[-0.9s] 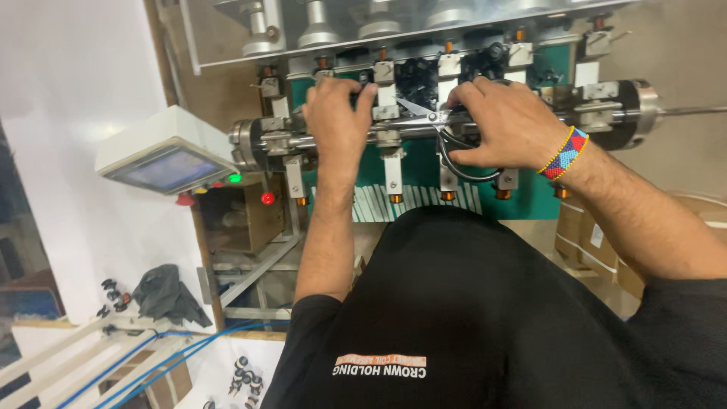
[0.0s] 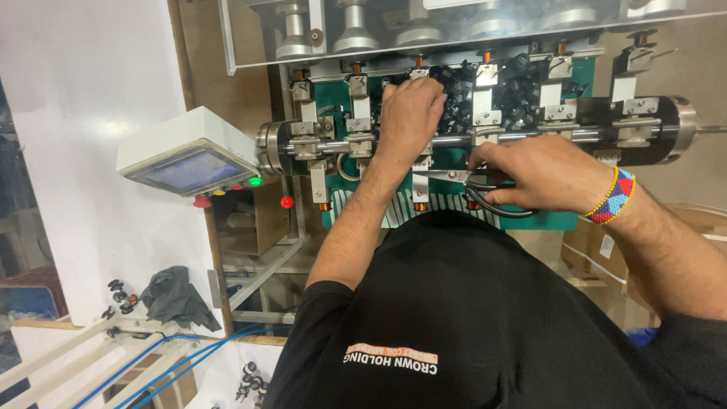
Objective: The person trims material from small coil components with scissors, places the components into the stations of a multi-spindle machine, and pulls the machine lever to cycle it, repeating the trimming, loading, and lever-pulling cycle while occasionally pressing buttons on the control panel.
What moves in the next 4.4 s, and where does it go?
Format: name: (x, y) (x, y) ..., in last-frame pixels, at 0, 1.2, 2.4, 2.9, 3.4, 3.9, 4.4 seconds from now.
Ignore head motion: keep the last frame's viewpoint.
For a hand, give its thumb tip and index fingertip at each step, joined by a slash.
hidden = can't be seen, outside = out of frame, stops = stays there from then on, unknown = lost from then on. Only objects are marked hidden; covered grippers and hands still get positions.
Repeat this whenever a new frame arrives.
black-handled scissors: (471, 181) (395, 184) (329, 158) (476, 240) hidden hidden hidden
left hand: (444, 97)/(440, 92) (376, 108)/(371, 106) (281, 92)/(276, 96) (318, 101)/(315, 107) (385, 109)/(378, 106) (585, 83)/(585, 62) (598, 58)/(581, 55)
right hand: (485, 200)/(474, 161) (407, 203)/(400, 163) (343, 177)/(341, 145) (477, 250)/(477, 234) (553, 131)/(560, 129) (514, 236)/(513, 230) (576, 270)/(580, 262)

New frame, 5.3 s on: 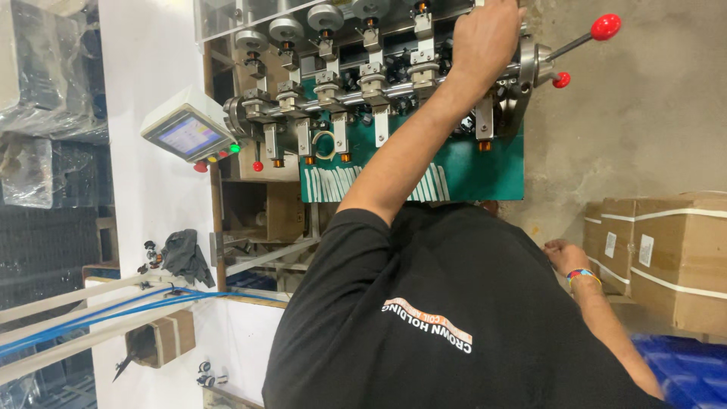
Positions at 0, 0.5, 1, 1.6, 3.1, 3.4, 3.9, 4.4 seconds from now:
small copper coil on black bobbin: (484, 145) (484, 145) (485, 149) (394, 201) (382, 188) (376, 198) (369, 195) (348, 201)
white tape strip: hidden hidden hidden hidden (433, 183) (433, 183) (412, 205) (378, 215)
right hand: (536, 241)/(540, 238) (518, 182)/(520, 174) (498, 147)/(480, 151) (424, 192)/(425, 217) (410, 209)/(411, 213) (451, 179)/(453, 170) (414, 201)/(415, 195) (372, 200)/(376, 183)

